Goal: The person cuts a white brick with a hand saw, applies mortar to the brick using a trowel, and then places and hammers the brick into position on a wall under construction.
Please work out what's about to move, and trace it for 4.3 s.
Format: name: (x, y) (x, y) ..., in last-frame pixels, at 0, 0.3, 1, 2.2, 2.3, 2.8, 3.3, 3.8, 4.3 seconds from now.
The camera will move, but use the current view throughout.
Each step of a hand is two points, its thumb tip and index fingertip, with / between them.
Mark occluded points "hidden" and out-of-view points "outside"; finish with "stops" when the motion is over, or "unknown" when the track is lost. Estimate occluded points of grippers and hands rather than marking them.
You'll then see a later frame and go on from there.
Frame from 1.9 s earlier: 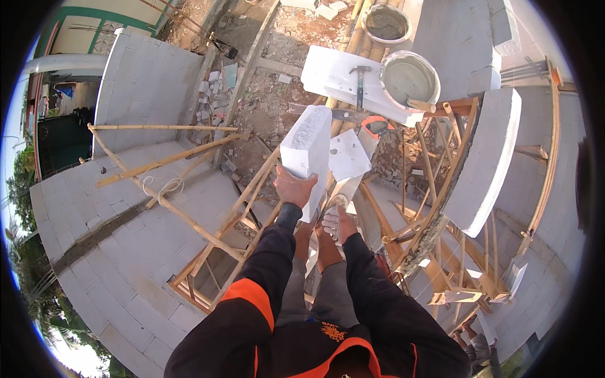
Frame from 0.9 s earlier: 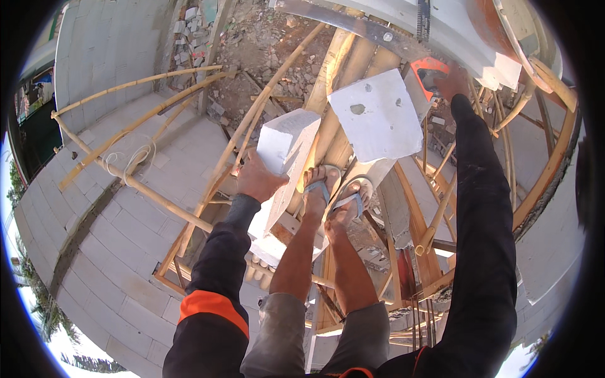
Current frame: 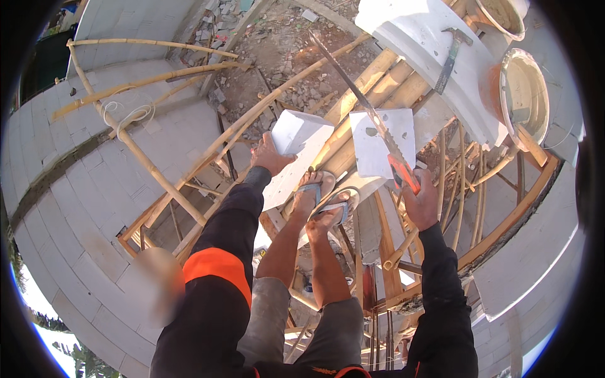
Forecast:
hand saw with orange handle: (372, 113) (283, 127) (311, 136) (340, 112) (338, 101) (345, 147) (342, 132) (352, 146) (339, 141)
left hand: (292, 157)/(268, 136) (290, 155)/(267, 134) (287, 150)/(265, 129) (281, 152)/(258, 123) (285, 152)/(263, 123) (281, 151)/(263, 127) (283, 149)/(265, 128) (285, 156)/(264, 134) (287, 155)/(266, 135)
right hand: (406, 182)/(411, 173) (372, 202)/(381, 182) (368, 184)/(374, 169) (385, 186)/(390, 171) (383, 201)/(388, 184) (376, 199)/(382, 181) (372, 206)/(382, 185) (379, 211)/(388, 191) (381, 223)/(387, 198)

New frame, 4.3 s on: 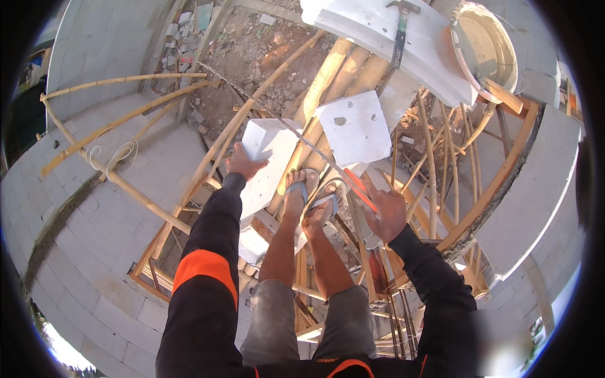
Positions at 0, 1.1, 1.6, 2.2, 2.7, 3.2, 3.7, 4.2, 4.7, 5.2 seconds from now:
large white brick: (268, 159) (269, 157) (267, 159) (251, 167) (280, 211) (379, 349) (453, 363) (498, 331) (468, 310) (457, 295)
hand saw with orange handle: (302, 140) (315, 137) (360, 78) (361, 70) (376, 78) stops
left hand: (266, 163)/(243, 148) (266, 161)/(243, 147) (263, 168)/(239, 152) (246, 194)/(220, 176) (241, 248)/(222, 195) (328, 291)/(352, 242) (417, 316)/(393, 285) (149, 268)/(146, 256) (159, 278)/(154, 259) (160, 291)/(151, 272)
right hand: (367, 208)/(367, 183) (366, 196)/(369, 174) (410, 138)/(406, 113) (404, 126)/(404, 100) (356, 209)/(343, 182) (438, 346)/(482, 352) unknown

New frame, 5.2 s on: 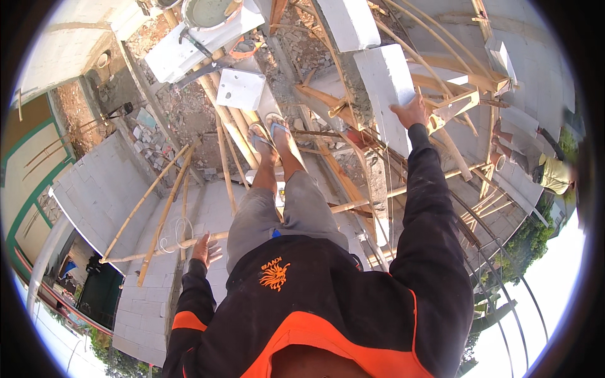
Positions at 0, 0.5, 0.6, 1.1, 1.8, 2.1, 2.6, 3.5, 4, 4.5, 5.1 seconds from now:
large white brick: (388, 92) (386, 93) (384, 92) (377, 92) (377, 92) (378, 91) (376, 90) (378, 92) (376, 93) (374, 90) (377, 86)
left hand: (207, 232)/(207, 236) (218, 231)/(218, 235) (219, 231)/(219, 234) (218, 233)/(217, 237) (218, 228)/(216, 232) (217, 228)/(215, 232) (216, 227)/(215, 230) (212, 222)/(210, 224) stops
right hand: (393, 107)/(416, 94) (389, 106)/(412, 91) (386, 104)/(409, 91) (379, 106)/(404, 95) (378, 105)/(402, 98) (380, 105)/(403, 98) (378, 106)/(403, 95) (383, 95)/(397, 83) (383, 96)/(396, 83) (378, 97)/(392, 82) (375, 96)/(390, 74)

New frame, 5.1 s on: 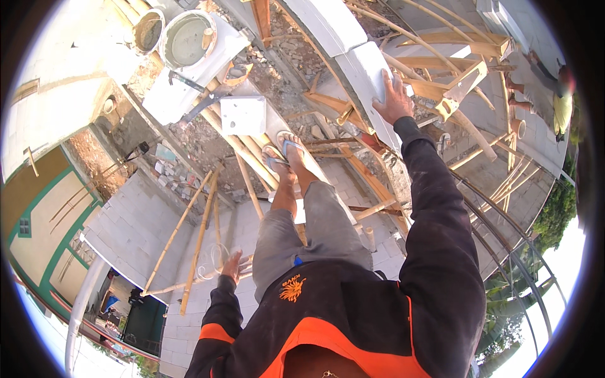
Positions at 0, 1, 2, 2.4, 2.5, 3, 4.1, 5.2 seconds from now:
large white brick: (374, 87) (390, 84) (289, 76) (225, 153) (213, 161) (214, 137) (223, 134) (220, 148)
trowel with wooden handle: (207, 40) (207, 40) (207, 40) (207, 40) (207, 40) (208, 44) (206, 50) (257, 135)
left hand: (240, 251)/(240, 251) (237, 239)/(237, 239) (250, 203)/(259, 165) (228, 188)/(223, 188) (217, 191)/(212, 196) (231, 165)/(205, 169) (230, 171)/(206, 166) (223, 186)/(205, 183)
right hand: (376, 98)/(385, 70) (392, 96)/(404, 66) (345, 77)/(369, 54) (254, 132)/(254, 130) (236, 105)/(241, 94) (209, 40)/(214, 37) (223, 59)/(224, 63) (272, 140)/(267, 129)

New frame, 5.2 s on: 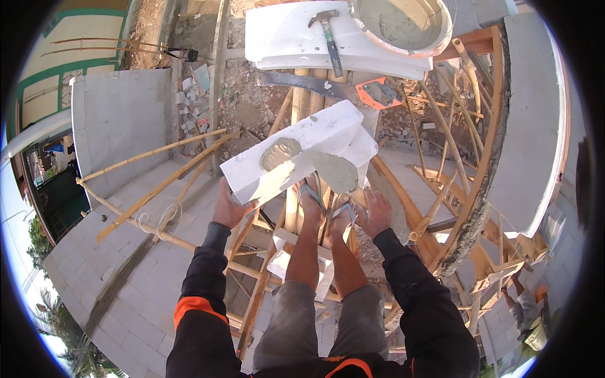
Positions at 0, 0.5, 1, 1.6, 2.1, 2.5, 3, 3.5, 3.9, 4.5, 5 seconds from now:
large white brick: (291, 154) (295, 159) (303, 161) (304, 161) (305, 161) (307, 155) (303, 158) (301, 159) (310, 164) (323, 164) (318, 145)
trowel with wooden handle: (346, 184) (356, 181) (365, 190) (358, 169) (327, 179) (295, 202) (342, 172) (381, 158) (438, 52) (431, 52) (416, 194)
left hand: (256, 202)/(235, 176) (256, 205)/(237, 181) (260, 208)/(241, 183) (267, 212)/(246, 187) (272, 213)/(250, 185) (276, 209)/(250, 182) (270, 210)/(248, 185) (264, 208)/(243, 183) (275, 217)/(253, 192) (286, 218)/(262, 188) (275, 196)/(250, 160)
right hand: (357, 206)/(363, 189) (364, 210)/(371, 194) (388, 211)/(372, 218) (368, 212)/(376, 189) (341, 228)/(350, 204) (326, 243)/(327, 218) (372, 204)/(365, 181) (394, 196)/(400, 173) (452, 108)/(462, 92) (431, 86)/(431, 79) (393, 228)/(396, 212)

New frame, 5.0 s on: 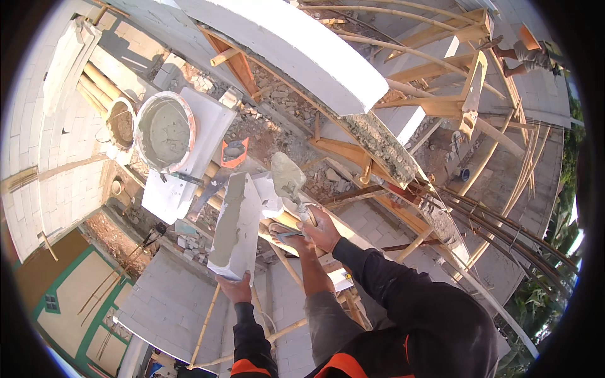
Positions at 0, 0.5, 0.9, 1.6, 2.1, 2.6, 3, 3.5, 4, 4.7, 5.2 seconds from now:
trowel with wooden handle: (293, 189) (330, 129) (335, 126) (350, 138) (321, 168) (332, 148) (304, 188) (179, 125) (175, 143) (338, 159) (333, 132)
left hand: (247, 273)/(220, 272) (234, 271)/(202, 265) (232, 269)/(200, 266) (230, 268)/(197, 263) (230, 268)/(205, 263) (229, 266)/(199, 261) (235, 269)/(201, 267) (253, 268)/(223, 270) (258, 270)/(233, 268) (234, 266)/(202, 264) (234, 262)/(204, 257)
right hand: (300, 227)/(299, 211) (294, 139)/(313, 136) (303, 126)/(320, 129) (364, 157)/(334, 148) (335, 182)/(307, 184) (347, 164)/(318, 160) (321, 201)/(301, 205) (188, 134)/(191, 133) (187, 157)/(199, 149) (322, 182)/(325, 179) (306, 140)/(311, 141)

